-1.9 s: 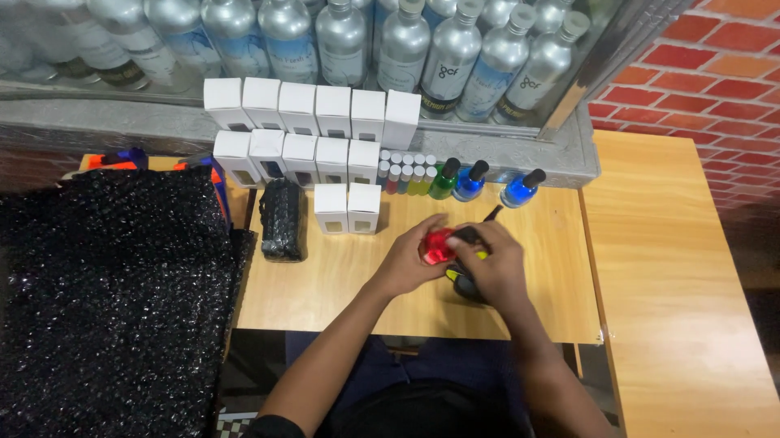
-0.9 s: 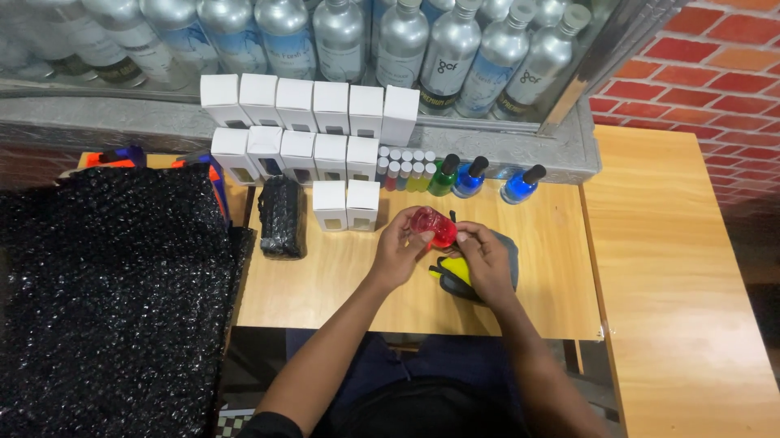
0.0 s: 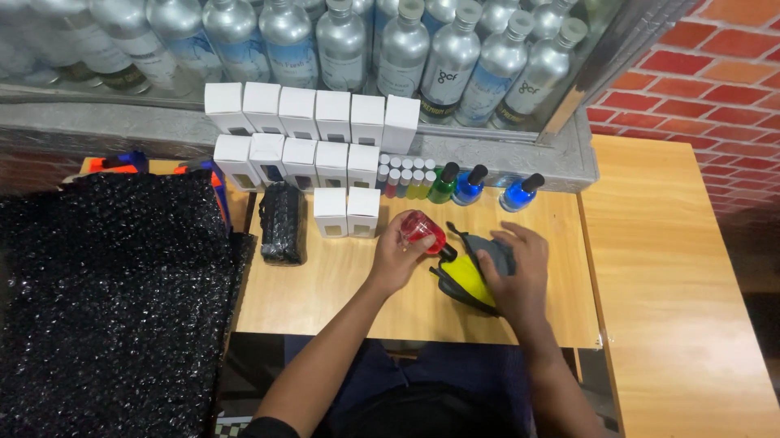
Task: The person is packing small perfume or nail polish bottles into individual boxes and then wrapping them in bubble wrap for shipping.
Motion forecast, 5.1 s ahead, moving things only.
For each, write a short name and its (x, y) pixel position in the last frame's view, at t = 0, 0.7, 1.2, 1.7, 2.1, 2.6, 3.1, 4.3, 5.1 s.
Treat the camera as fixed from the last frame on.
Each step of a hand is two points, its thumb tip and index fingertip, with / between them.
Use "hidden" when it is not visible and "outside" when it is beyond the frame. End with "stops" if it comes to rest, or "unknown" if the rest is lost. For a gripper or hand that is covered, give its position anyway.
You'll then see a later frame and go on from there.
red glass bottle with black cap: (427, 235) (415, 225) (421, 232) (434, 237) (453, 252) (425, 227) (430, 230) (445, 240) (431, 254)
grey and yellow cloth: (473, 270) (420, 257) (444, 281) (463, 270) (475, 272) (469, 267) (488, 237) (488, 230) (462, 275)
left hand: (434, 241)/(422, 213) (428, 238)/(419, 215) (429, 234)/(418, 212) (429, 236)/(421, 219) (457, 274)/(443, 238) (429, 231)/(439, 220) (427, 231)/(440, 231) (432, 238)/(439, 233) (419, 230)/(434, 237)
right hand: (481, 249)/(495, 232) (419, 248)/(436, 215) (439, 276)/(458, 270) (444, 256)/(450, 229) (470, 271)/(474, 247) (461, 262)/(475, 231) (503, 236)/(500, 223) (537, 216)/(485, 209) (443, 265)/(462, 276)

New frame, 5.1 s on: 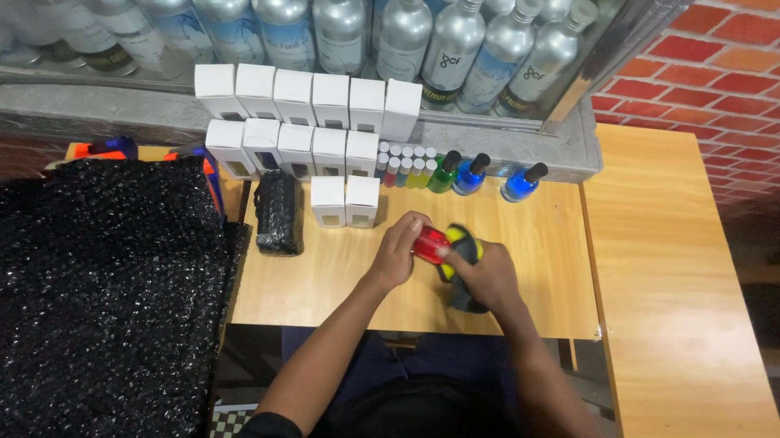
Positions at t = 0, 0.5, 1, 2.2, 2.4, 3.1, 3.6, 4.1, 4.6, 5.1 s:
red glass bottle with black cap: (433, 246) (427, 224) (425, 223) (421, 234) (423, 233) (419, 227) (419, 227) (419, 227) (418, 220) (425, 214)
grey and yellow cloth: (464, 268) (492, 248) (524, 241) stops
small white cardboard box: (401, 109) (401, 109) (401, 109) (401, 109) (402, 108) (502, 138) (474, 224) (465, 238) (460, 244) (463, 238)
left hand: (419, 221)/(434, 228) (394, 211)/(418, 210) (395, 210)/(418, 210) (416, 215)/(431, 204) (418, 217)/(431, 205) (454, 259)/(434, 202) (443, 239)/(410, 188) (450, 257)/(434, 213) (428, 231)/(417, 202) (436, 242)/(430, 234)
right hand: (443, 256)/(461, 267) (463, 243)/(495, 249) (436, 251)/(457, 203) (420, 159)/(424, 119) (406, 131)/(406, 76) (487, 152)/(536, 103) (456, 237)/(496, 194) (447, 256)/(487, 212) (448, 262)/(491, 216) (445, 255)/(474, 226)

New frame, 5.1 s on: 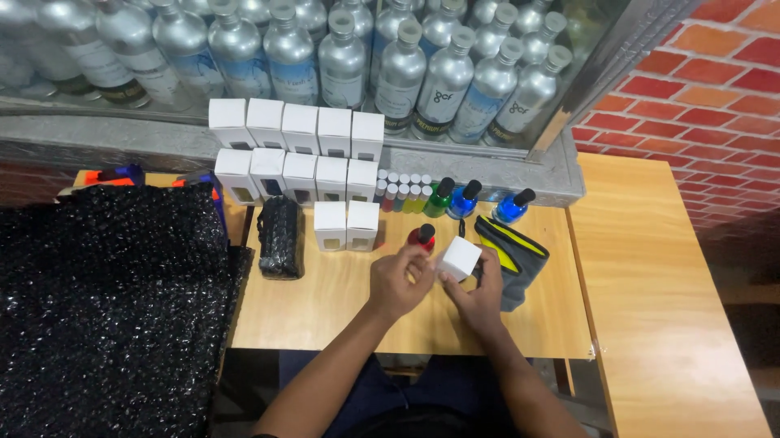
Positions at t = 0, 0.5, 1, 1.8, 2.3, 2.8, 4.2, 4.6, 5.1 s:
red glass bottle with black cap: (422, 238) (422, 238) (422, 238) (456, 239) (463, 245) stops
small white cardboard box: (458, 260) (448, 264) (429, 270) (425, 258) (425, 254) (426, 261) (436, 267) (427, 261) (425, 260)
left hand: (434, 265)/(428, 256) (438, 268)/(431, 253) (436, 276)/(422, 251) (435, 267)/(415, 240) (435, 266)/(414, 237) (440, 270)/(423, 242) (447, 289)/(442, 238) (442, 276)/(429, 229) (438, 266)/(424, 225)
right hand: (441, 277)/(469, 248) (441, 284)/(462, 247) (460, 264)/(459, 237) (447, 256)/(452, 225) (476, 242)/(484, 216) (438, 258)/(433, 241) (454, 232)/(450, 231) (439, 257)/(435, 242) (443, 260)/(424, 245)

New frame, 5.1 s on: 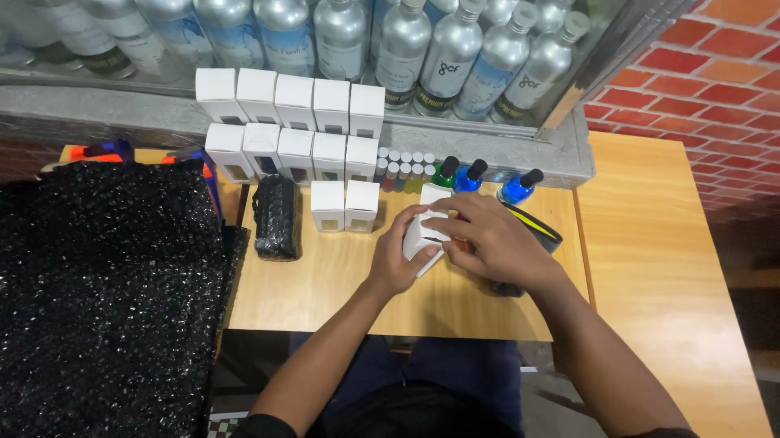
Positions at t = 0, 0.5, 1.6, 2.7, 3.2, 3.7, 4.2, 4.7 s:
left hand: (438, 248)/(425, 205) (437, 250)/(424, 209) (454, 267)/(433, 224) (440, 252)/(421, 211) (439, 257)/(421, 213) (428, 251)/(422, 207) (437, 259)/(426, 211) (441, 257)/(427, 225)
right hand: (444, 241)/(425, 225) (450, 235)/(460, 232) (446, 265)/(440, 254) (435, 291)/(440, 266) (492, 229)/(479, 219) (444, 257)/(440, 224) (429, 257)/(429, 223) (444, 261)/(440, 219)

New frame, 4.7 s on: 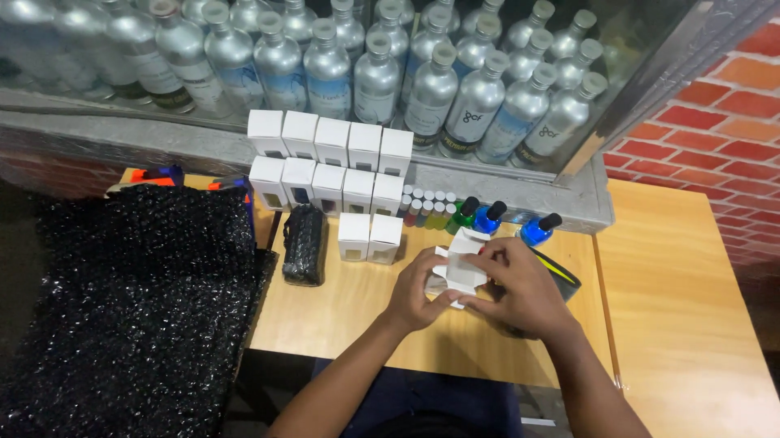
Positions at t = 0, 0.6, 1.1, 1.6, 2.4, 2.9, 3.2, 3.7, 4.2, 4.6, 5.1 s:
red glass bottle with black cap: (487, 258) (487, 258) (487, 258) (487, 258) (539, 237) (474, 257) (470, 258) (472, 260) (469, 264) stops
left hand: (460, 294)/(447, 261) (451, 290)/(436, 264) (449, 286)/(433, 259) (460, 290)/(437, 247) (464, 293)/(438, 257) (463, 292)/(436, 262) (464, 290)/(441, 263) (462, 290)/(446, 258) (461, 291)/(442, 257) stops
right hand: (462, 297)/(461, 256) (464, 294)/(472, 262) (461, 288)/(474, 256) (503, 277)/(521, 252) (524, 256)/(567, 224) (475, 284)/(486, 233) (476, 282)/(473, 229) (472, 283)/(466, 239) (468, 283)/(461, 244) (469, 285)/(459, 250) (460, 285)/(467, 253)

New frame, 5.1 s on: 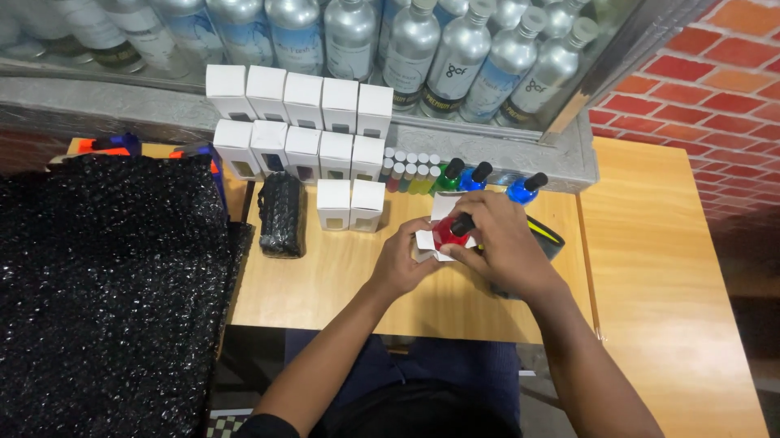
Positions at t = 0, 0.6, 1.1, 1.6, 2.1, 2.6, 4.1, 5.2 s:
red glass bottle with black cap: (452, 232) (440, 236) (441, 241) (447, 237) (446, 238) stops
left hand: (448, 261)/(427, 228) (443, 252)/(425, 218) (442, 269)/(425, 210) (433, 253)/(427, 215) (440, 254)/(423, 220) (440, 252)/(427, 224) (439, 252)/(429, 244) (444, 255)/(430, 233)
right hand: (446, 249)/(452, 216) (439, 267)/(439, 230) (467, 282)/(447, 241) (462, 241)/(466, 242) (451, 260)/(453, 250) (446, 260)/(446, 253) (449, 262)/(448, 252) (447, 257)/(448, 231)

